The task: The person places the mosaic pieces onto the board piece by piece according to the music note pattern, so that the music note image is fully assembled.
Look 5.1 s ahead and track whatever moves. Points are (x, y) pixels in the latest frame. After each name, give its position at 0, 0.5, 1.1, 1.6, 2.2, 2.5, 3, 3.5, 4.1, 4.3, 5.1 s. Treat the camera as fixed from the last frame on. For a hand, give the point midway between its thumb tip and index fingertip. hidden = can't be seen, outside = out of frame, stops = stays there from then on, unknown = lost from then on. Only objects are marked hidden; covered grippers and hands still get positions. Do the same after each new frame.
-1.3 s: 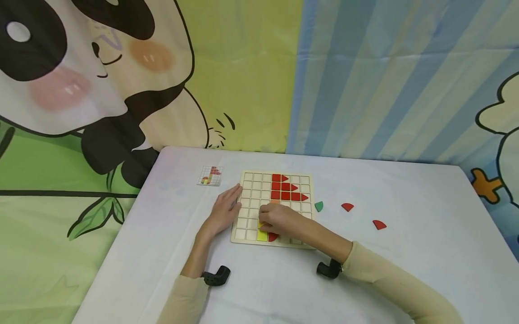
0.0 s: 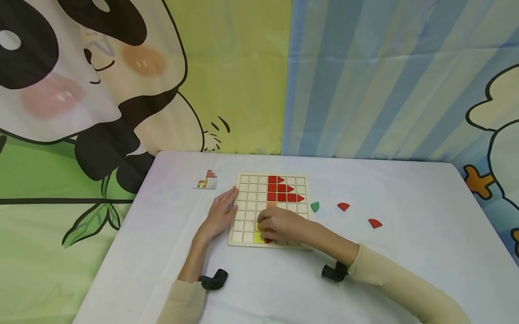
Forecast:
red quarter-circle tile: (343, 206) (343, 207) (344, 208) (342, 209) (268, 212) (260, 215) stops
right hand: (260, 236) (325, 218) (341, 215) (337, 212) (265, 218) (255, 221) (255, 223) (260, 222) (322, 218) (347, 217) (369, 225)

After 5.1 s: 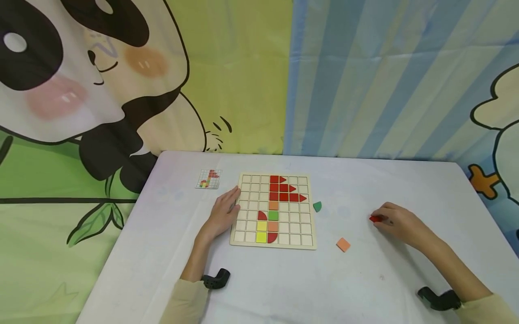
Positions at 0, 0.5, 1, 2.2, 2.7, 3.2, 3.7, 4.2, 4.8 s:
red quarter-circle tile: (376, 219) (316, 210) (253, 215) stops
orange square tile: (343, 244) (343, 244) (343, 244) (343, 244) (343, 244) (343, 244) (337, 242) (265, 230) (250, 224)
right hand: (372, 225) (314, 215) (250, 219) (282, 215) (327, 222) (341, 250) (333, 247) (262, 236) (247, 230)

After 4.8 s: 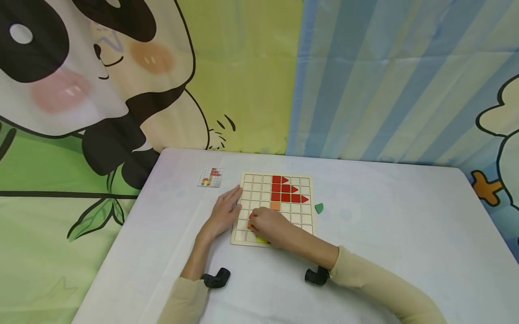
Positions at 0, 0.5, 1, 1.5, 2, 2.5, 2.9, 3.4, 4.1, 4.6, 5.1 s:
green quarter-circle tile: (319, 208) (319, 208) (319, 208) (319, 208) (320, 210) (316, 206) (299, 217) (288, 227) (252, 237) stops
right hand: (249, 230) (251, 232) (291, 217) (316, 212) (318, 213) (311, 210) (296, 220) (285, 232) (248, 246) (246, 243) (248, 240)

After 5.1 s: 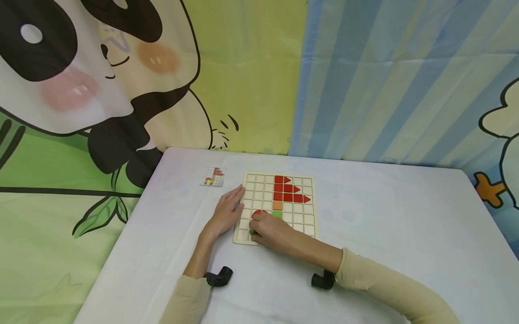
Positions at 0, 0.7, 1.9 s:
right hand: (250, 239) (249, 241) (260, 244)

